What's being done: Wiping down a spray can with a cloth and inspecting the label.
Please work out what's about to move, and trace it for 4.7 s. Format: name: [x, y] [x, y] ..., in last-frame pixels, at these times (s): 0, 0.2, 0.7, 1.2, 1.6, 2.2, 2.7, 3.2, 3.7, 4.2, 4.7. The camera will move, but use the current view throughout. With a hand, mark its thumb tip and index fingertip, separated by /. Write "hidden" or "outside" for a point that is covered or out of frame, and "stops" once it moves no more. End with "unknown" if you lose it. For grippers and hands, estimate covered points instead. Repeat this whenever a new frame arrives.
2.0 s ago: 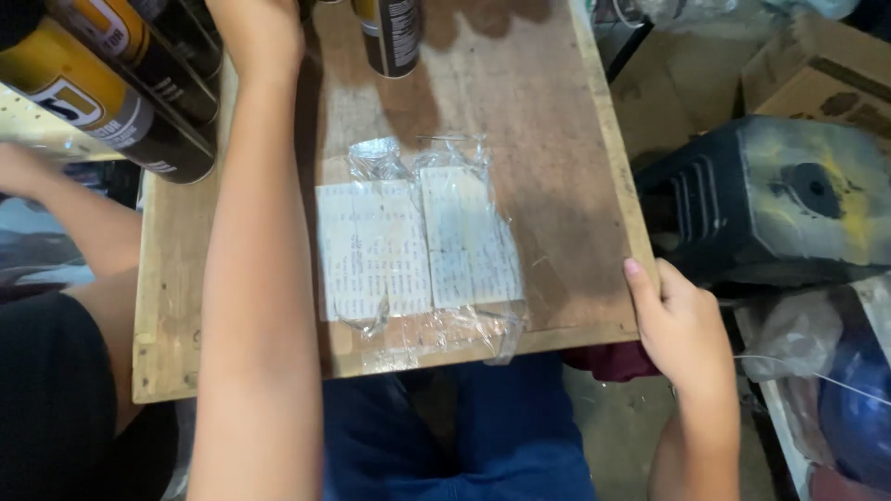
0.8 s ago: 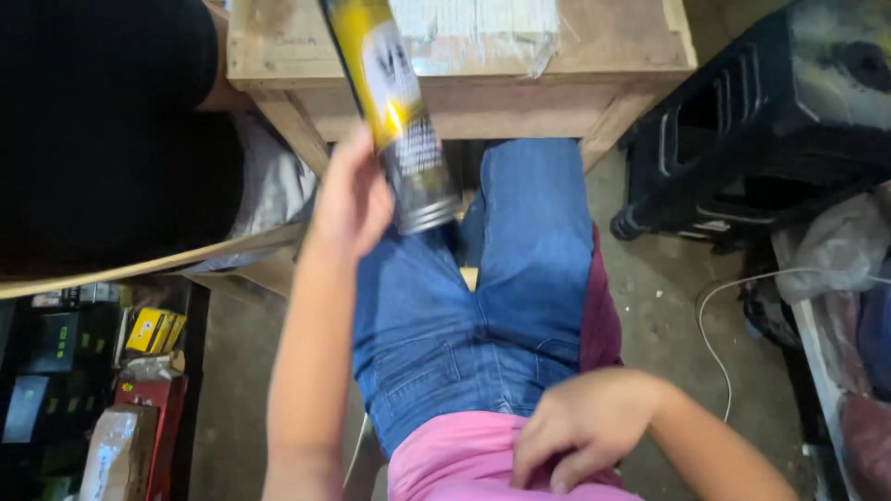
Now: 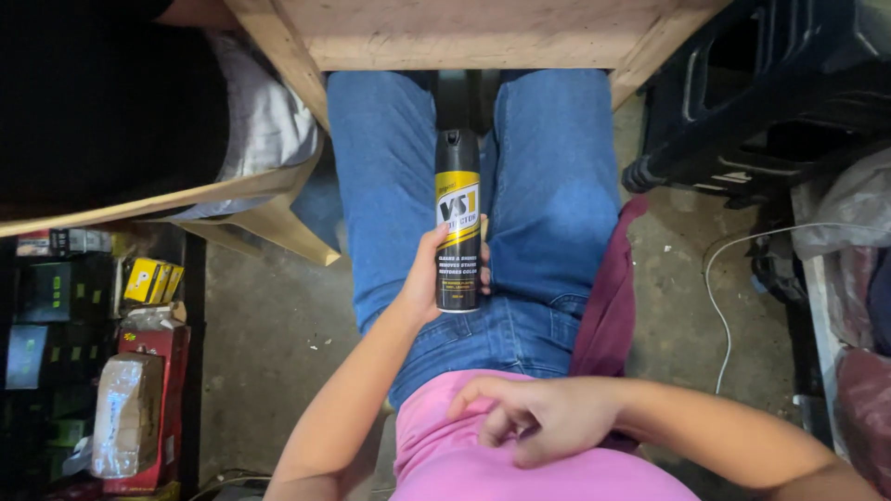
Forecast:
black and yellow spray can: [458, 223] [453, 221] [451, 221] [453, 223] [490, 239] [486, 230] [486, 218] [484, 220] [491, 231] [483, 215] [480, 218]
maroon cloth: [608, 309] [605, 311] [596, 320] [602, 321] [578, 259] [586, 265] [583, 273] [605, 270] [605, 272] [583, 279] [600, 263]
left hand: [444, 224]/[483, 221] [438, 222]/[479, 213] [436, 223]/[476, 215] [429, 219]/[479, 219] [462, 228]/[512, 261] [443, 219]/[508, 258] [457, 212]/[499, 220] [451, 208]/[503, 241] [463, 215]/[511, 249] [460, 215]/[495, 227] [457, 206]/[502, 231]
right hand: [525, 457]/[462, 420] [564, 430]/[463, 372] [547, 397]/[474, 427] [580, 286]/[536, 267] [496, 226]/[500, 210] [491, 208]/[479, 197] [499, 281]/[476, 292] [506, 236]/[480, 224] [506, 225]/[480, 204] [499, 287]/[467, 286] [501, 207]/[475, 193]

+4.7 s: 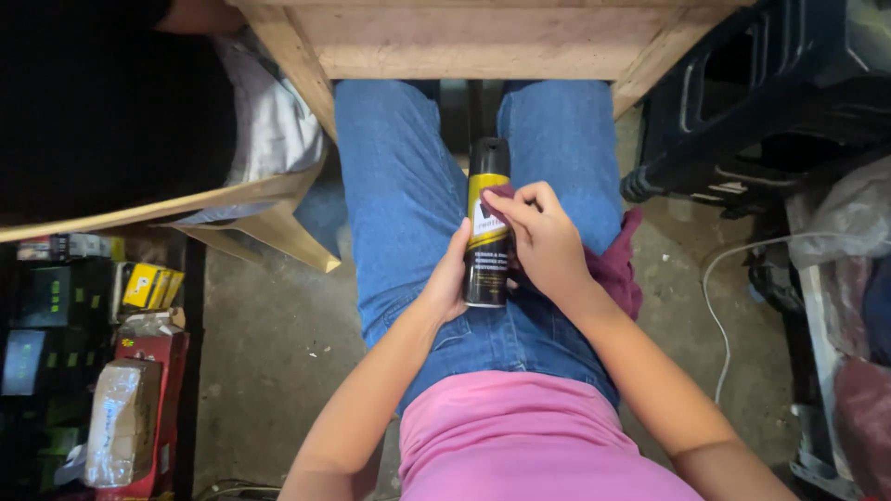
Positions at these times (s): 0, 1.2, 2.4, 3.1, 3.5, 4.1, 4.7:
maroon cloth: [607, 271] [609, 279] [618, 260] [619, 256] [608, 275] [615, 269] [628, 259]
left hand: [466, 213]/[508, 239] [471, 214]/[501, 217] [461, 191]/[505, 208] [463, 202]/[508, 226] [456, 199]/[504, 206] [472, 208]/[506, 208] [485, 216]/[492, 190]
right hand: [510, 214]/[486, 199] [515, 228]/[502, 204] [515, 225]/[500, 198] [514, 188]/[483, 170] [516, 287]/[481, 279] [519, 258]/[483, 250] [527, 191]/[496, 176]

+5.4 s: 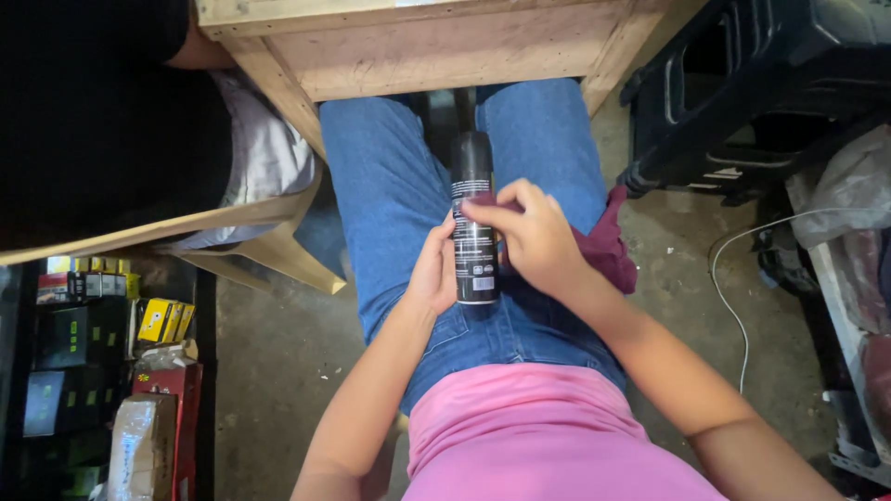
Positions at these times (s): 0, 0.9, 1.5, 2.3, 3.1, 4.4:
left hand: [453, 220]/[466, 198] [452, 220]/[481, 224] [447, 218]/[491, 233] stops
right hand: [496, 219]/[466, 215] [504, 261]/[486, 272] [497, 228]/[468, 219] [502, 247]/[469, 240] [508, 248]/[482, 239] [503, 221]/[471, 211]

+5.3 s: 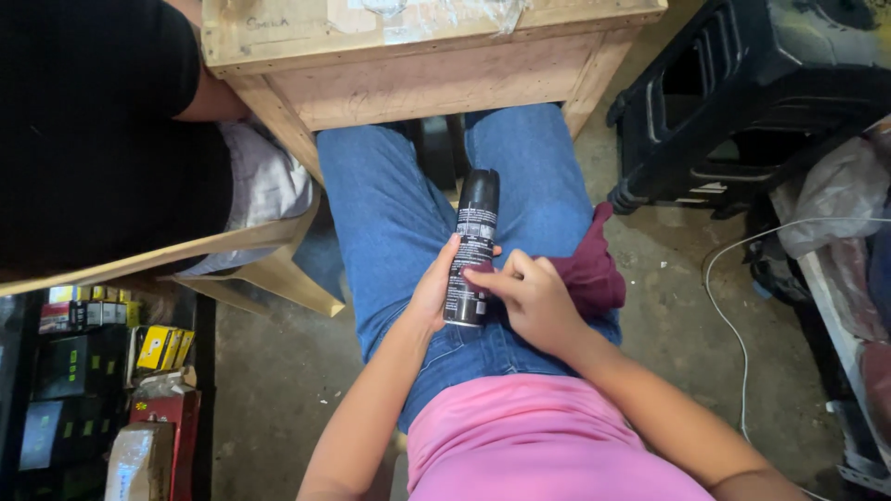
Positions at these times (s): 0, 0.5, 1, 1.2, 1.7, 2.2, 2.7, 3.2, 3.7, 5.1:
maroon cloth: [583, 276] [593, 266] [587, 269] [580, 266] [576, 281] [576, 279] [578, 278] [576, 277] [574, 281] [545, 276]
left hand: [461, 233]/[486, 245] [459, 236]/[486, 247] [444, 233]/[483, 247] [445, 234]/[482, 249] [439, 232]/[483, 244] [440, 234]/[481, 244] [437, 229]/[476, 237] [430, 236]/[476, 242] [435, 240]/[476, 233] [431, 229]/[485, 259]
right hand: [496, 278]/[463, 271] [498, 246]/[473, 239] [494, 251]/[462, 260] [501, 210]/[469, 206] [485, 309]/[453, 323] [481, 313]/[463, 330] [490, 289]/[483, 315] [493, 306]/[483, 323] [489, 306]/[477, 321] [475, 220]/[464, 213]

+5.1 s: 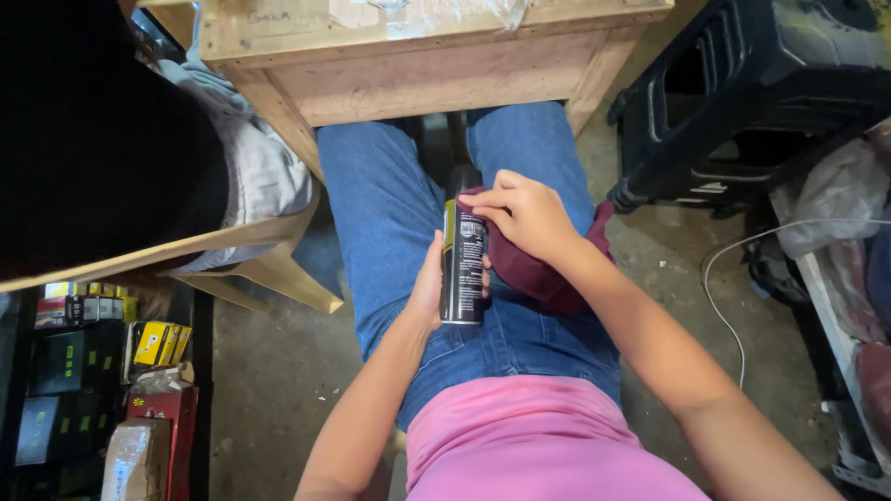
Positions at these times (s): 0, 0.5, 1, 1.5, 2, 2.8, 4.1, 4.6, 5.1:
maroon cloth: [546, 271] [579, 275] [575, 268] [588, 277] [584, 269] [586, 276] [580, 274] [559, 264] [575, 272]
left hand: [431, 222]/[485, 254] [435, 219]/[488, 250] [436, 226]/[485, 259] [441, 229]/[490, 248] [441, 226]/[477, 247] [452, 237]/[482, 237] [437, 232]/[490, 237] stops
right hand: [476, 214]/[465, 207] [469, 320]/[461, 319] [475, 231]/[469, 228] [478, 285]/[467, 280] [474, 248]/[469, 238] [477, 311]/[466, 305] [465, 326]/[460, 334] [475, 217]/[466, 214] [480, 319]/[476, 323]

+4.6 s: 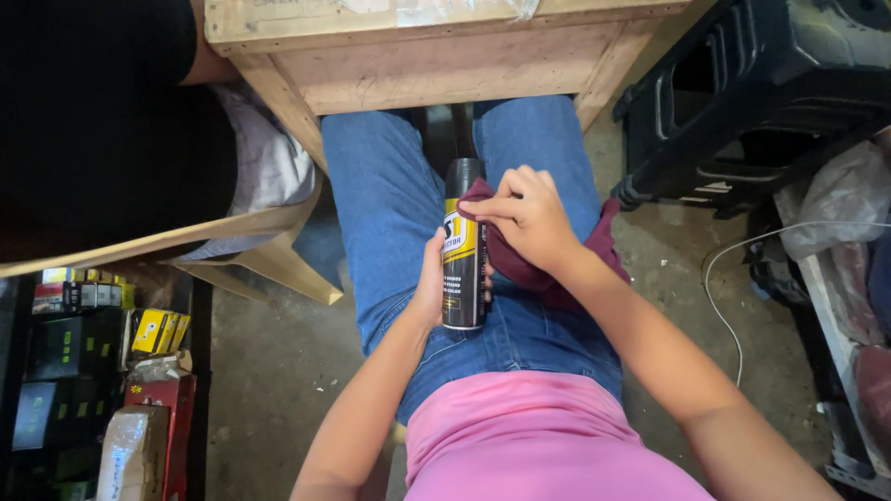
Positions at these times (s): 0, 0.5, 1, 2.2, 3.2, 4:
maroon cloth: [557, 262] [573, 269] [553, 263] [578, 264] [574, 267] [573, 258]
right hand: [473, 214]/[464, 211] [478, 316]/[474, 321] [475, 224]/[463, 217] [497, 261]/[470, 269] [464, 301]/[462, 309] [468, 277]/[451, 284]

